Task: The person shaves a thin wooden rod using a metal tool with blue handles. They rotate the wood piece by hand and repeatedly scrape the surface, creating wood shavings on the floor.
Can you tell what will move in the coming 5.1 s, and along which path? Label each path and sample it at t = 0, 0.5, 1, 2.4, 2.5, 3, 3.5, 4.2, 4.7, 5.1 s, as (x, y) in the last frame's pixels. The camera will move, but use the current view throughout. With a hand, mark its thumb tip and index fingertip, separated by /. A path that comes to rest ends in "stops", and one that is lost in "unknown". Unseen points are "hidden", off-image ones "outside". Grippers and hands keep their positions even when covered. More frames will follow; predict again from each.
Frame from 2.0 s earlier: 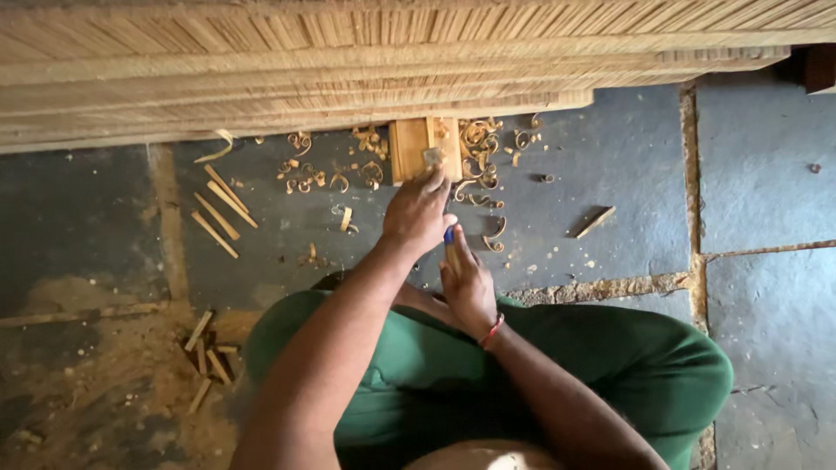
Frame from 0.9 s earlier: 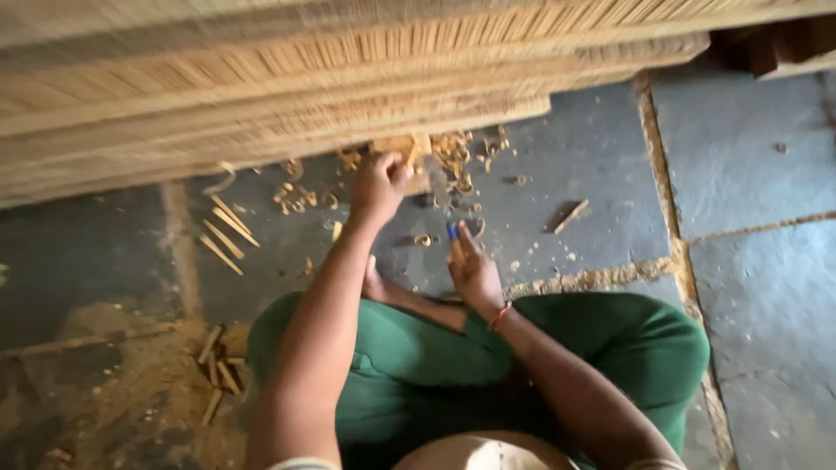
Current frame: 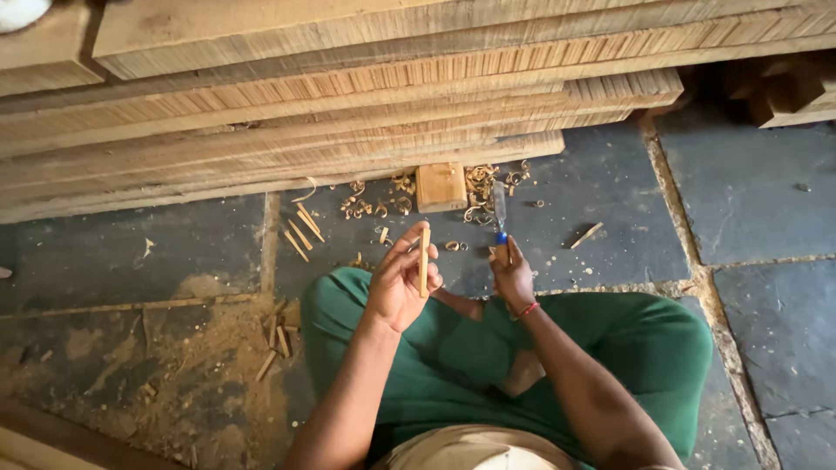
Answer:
chisel with blue collar and wooden handle: (500, 230) (504, 233) (507, 239) (481, 240) (481, 245) (467, 254) (467, 254) (463, 252) (460, 237) (475, 230)
thin tapered wooden rod: (425, 261) (420, 278) (423, 234) (441, 181) (441, 182) (441, 178) (439, 168) stops
left hand: (415, 248)/(423, 224) (412, 256)/(418, 241) (414, 264)/(414, 261) (450, 201)/(443, 205) (450, 200)/(440, 204) (453, 201)/(440, 204) (470, 252)/(460, 225) (468, 252)/(460, 221) (465, 234)/(457, 199) (479, 234)/(472, 201)
right hand: (492, 259)/(509, 236) (495, 265)/(511, 239) (496, 271)/(513, 247) (478, 272)/(493, 246) (478, 276)/(491, 249) (470, 285)/(479, 257) (470, 285)/(480, 259) (465, 279)/(474, 252) (459, 258)/(468, 230) (474, 261)/(486, 236)

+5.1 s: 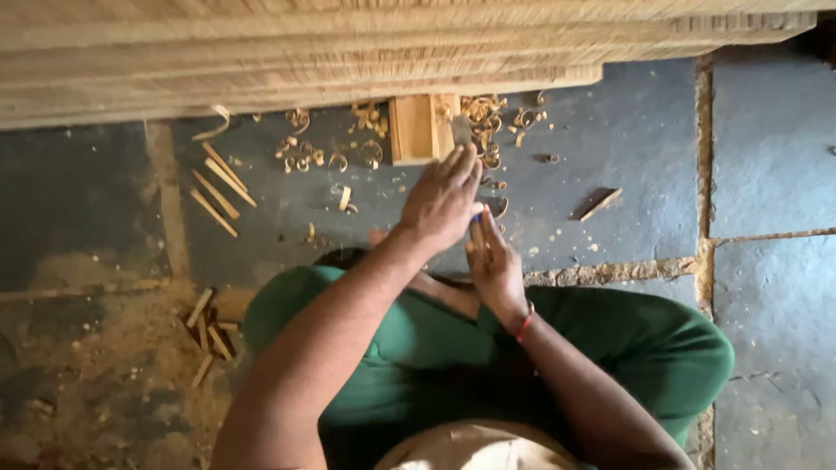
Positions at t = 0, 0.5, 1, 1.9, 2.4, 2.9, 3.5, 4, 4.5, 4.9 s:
chisel with blue collar and wooden handle: (473, 206) (456, 225) (452, 213) (540, 209) (508, 208) (520, 215) (518, 231) (515, 235) (509, 224) (484, 228)
thin tapered wooden rod: (432, 125) (432, 125) (432, 125) (443, 138) (453, 175) (454, 243) (434, 281) (402, 240) (422, 203) (438, 168)
left hand: (477, 212)/(470, 162) (466, 227)/(455, 178) (457, 213)/(455, 167) (448, 159)/(430, 148) (453, 170)/(442, 159) (456, 243)/(420, 176) (421, 244)/(423, 204) (393, 236)/(399, 211) (424, 212)/(429, 201) (439, 174)/(435, 175)
right hand: (470, 250)/(485, 215) (459, 263)/(470, 226) (450, 246)/(465, 209) (525, 253)/(546, 223) (497, 251)/(517, 216) (503, 254)/(526, 221) (504, 271)/(525, 236) (500, 276)/(524, 239) (497, 267)/(519, 230) (486, 272)/(503, 234)

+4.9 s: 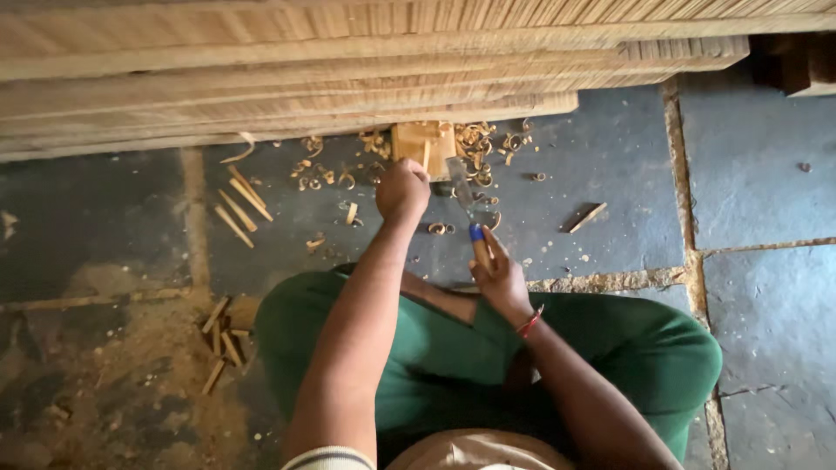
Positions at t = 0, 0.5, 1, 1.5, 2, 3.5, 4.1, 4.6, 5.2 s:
chisel with blue collar and wooden handle: (473, 222) (474, 228) (458, 238) (452, 238) (448, 227) (450, 235) (442, 197) (521, 215) (532, 209)
thin tapered wooden rod: (426, 161) (432, 149) (426, 148) (429, 147) (429, 147) (429, 147) (438, 150) (444, 152) (425, 196)
left hand: (429, 171)/(426, 172) (430, 169)/(427, 170) (432, 166)/(417, 169) (460, 221)/(445, 186) (459, 221)/(450, 177) (458, 225)/(451, 182) (443, 182)/(447, 144) (439, 169)/(432, 170) (436, 196)/(431, 188)
right hand: (475, 264)/(491, 227) (474, 270)/(489, 233) (469, 283)/(472, 236) (458, 276)/(462, 233) (451, 271)/(459, 227) (451, 267)/(459, 227) (437, 232)/(452, 189) (507, 254)/(534, 218) (510, 246)/(539, 214)

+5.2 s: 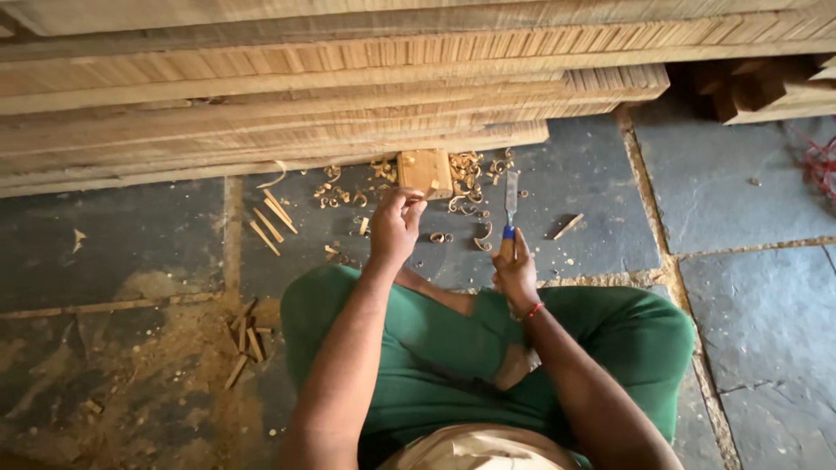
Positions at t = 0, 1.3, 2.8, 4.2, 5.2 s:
chisel with blue collar and wooden handle: (509, 225) (500, 226) (486, 218) (429, 219) (443, 235)
thin tapered wooden rod: (411, 198) (252, 239) (240, 228) stops
short flat wooden stick: hidden hidden (229, 360) (356, 181) (402, 177)
left hand: (421, 200)/(417, 194) (270, 259)/(266, 261) (233, 354)/(232, 355) (366, 191)/(363, 190) (408, 190)/(399, 190)
right hand: (494, 257)/(517, 230) (492, 263)/(512, 232) (483, 258)/(498, 225) (425, 258)/(431, 226) (439, 277)/(454, 245)

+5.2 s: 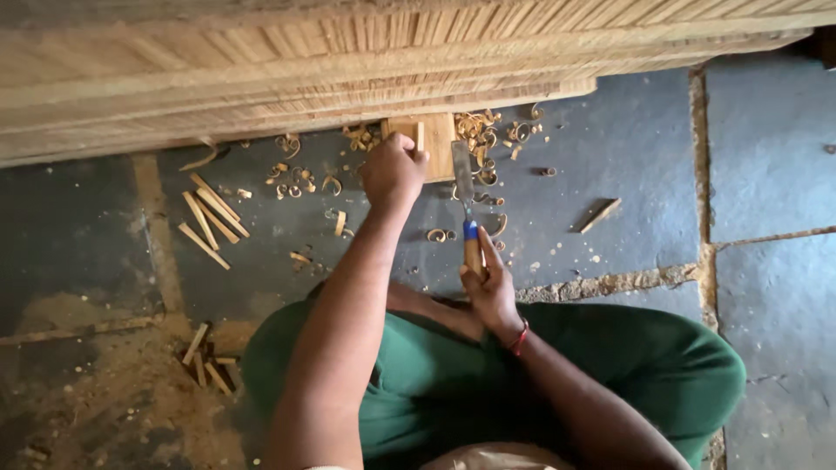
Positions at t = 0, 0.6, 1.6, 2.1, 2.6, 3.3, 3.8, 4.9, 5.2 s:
chisel with blue collar and wooden handle: (469, 218) (487, 226) (571, 225) (475, 267) (458, 255) (451, 249) (447, 243) (472, 240) (451, 241)
left hand: (426, 157)/(413, 154) (430, 146)/(414, 156) (430, 153)/(416, 159) (420, 232)/(430, 201) (448, 242)/(460, 210) (443, 242)/(450, 207) (430, 242)/(444, 201) (441, 231)/(467, 204) (441, 227)/(448, 194)
right hand: (464, 272)/(482, 231) (477, 276)/(498, 239) (527, 238)/(531, 235) (473, 299)/(474, 270) (457, 300)/(462, 277) (454, 298)/(464, 261) (450, 293)/(460, 255) (471, 292)/(486, 254) (455, 291)/(467, 254)

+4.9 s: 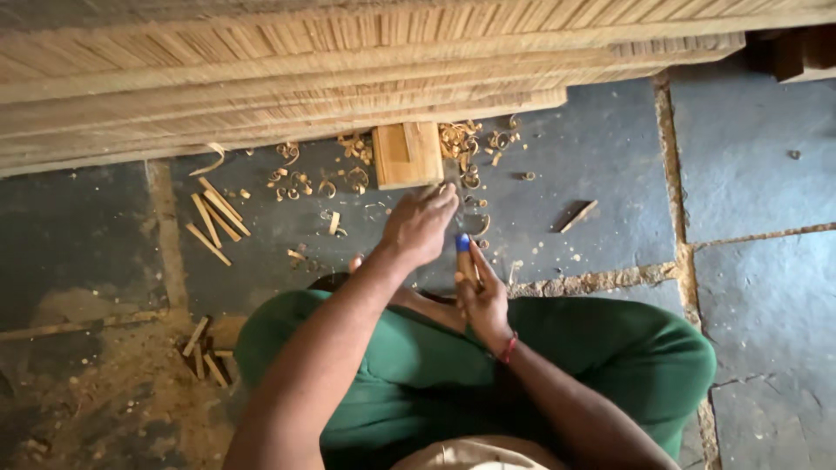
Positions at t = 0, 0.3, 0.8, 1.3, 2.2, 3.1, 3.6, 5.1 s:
chisel with blue collar and wooden handle: (460, 231) (440, 232) (439, 232) (437, 231) (406, 228) (570, 270) (534, 307) (413, 201)
left hand: (430, 222)/(454, 197) (429, 219)/(436, 188) (420, 223)/(433, 188) (418, 217)/(430, 187) (410, 213)/(422, 183) (415, 259)/(410, 234) (424, 278)/(423, 254) (422, 201)/(409, 165)
right hand: (460, 282)/(474, 245) (444, 281)/(456, 246) (440, 276)/(452, 241) (440, 276)/(452, 243) (407, 277)/(412, 245) (565, 327)/(569, 283) (526, 359)/(545, 319) (415, 252)/(430, 212)

